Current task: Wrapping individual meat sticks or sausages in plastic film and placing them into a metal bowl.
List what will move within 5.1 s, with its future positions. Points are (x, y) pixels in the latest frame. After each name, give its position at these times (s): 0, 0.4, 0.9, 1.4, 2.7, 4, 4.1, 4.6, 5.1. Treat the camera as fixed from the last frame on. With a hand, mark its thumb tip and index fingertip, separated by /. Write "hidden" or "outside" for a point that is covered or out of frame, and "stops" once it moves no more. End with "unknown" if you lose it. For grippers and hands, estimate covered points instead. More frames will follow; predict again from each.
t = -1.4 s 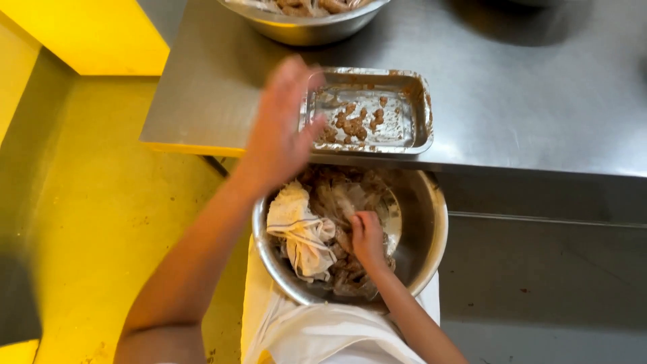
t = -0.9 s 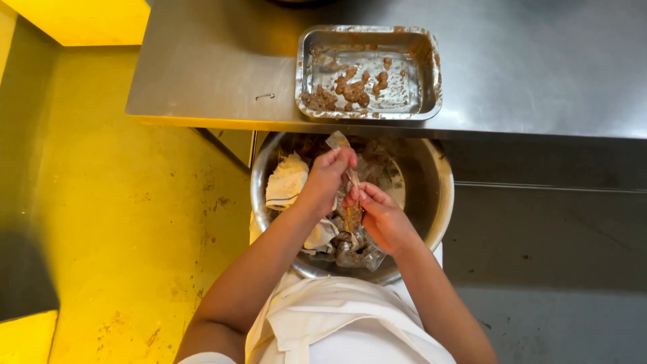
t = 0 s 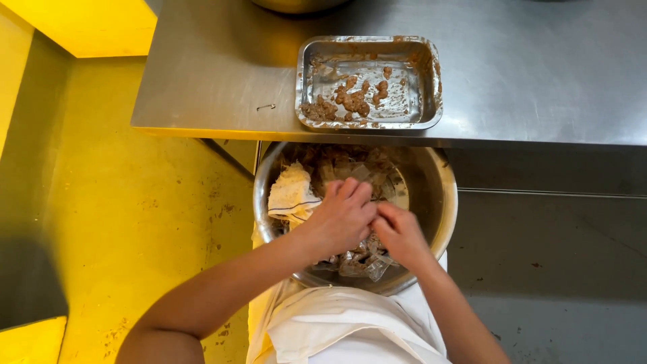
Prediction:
plastic-wrapped meat stick: (387, 191) (405, 186) (405, 176) (434, 164) (352, 219) (332, 199) (331, 212) (355, 197) hidden
white cloth with dark stripe: (293, 200) (293, 200) (293, 200) (293, 200) (293, 200) (323, 236) (318, 223) (303, 228) (303, 228)
left hand: (365, 223)/(364, 216) (393, 174)/(398, 169) (397, 169)/(394, 171) (313, 131)/(339, 103) (350, 223)/(350, 221) (336, 217)/(332, 205) (330, 208)/(330, 210) (345, 217)/(344, 192) (360, 195)/(363, 184)
right hand: (374, 220)/(373, 227) (414, 195)/(405, 203) (413, 172)/(407, 177) (449, 185)/(438, 193) (358, 221)/(354, 214) (340, 217)/(334, 219) (333, 220)/(328, 222) (362, 199)/(355, 192) (381, 204)/(383, 202)

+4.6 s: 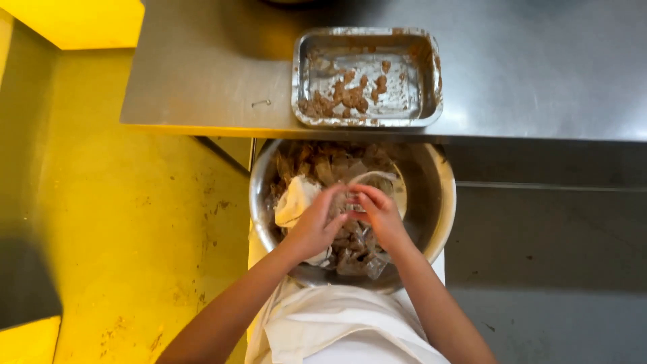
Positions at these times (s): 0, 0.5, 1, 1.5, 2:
plastic-wrapped meat stick: hidden hidden (369, 209) (395, 205) (362, 221)
left hand: (344, 218)/(343, 192) (359, 195)/(362, 184) (355, 223)/(356, 216) (385, 199)/(388, 191) (345, 159)/(354, 175)
right hand: (360, 198)/(353, 191) (379, 202)/(381, 201) (373, 204)/(372, 203) (405, 183)/(393, 180) (367, 212)/(361, 219)

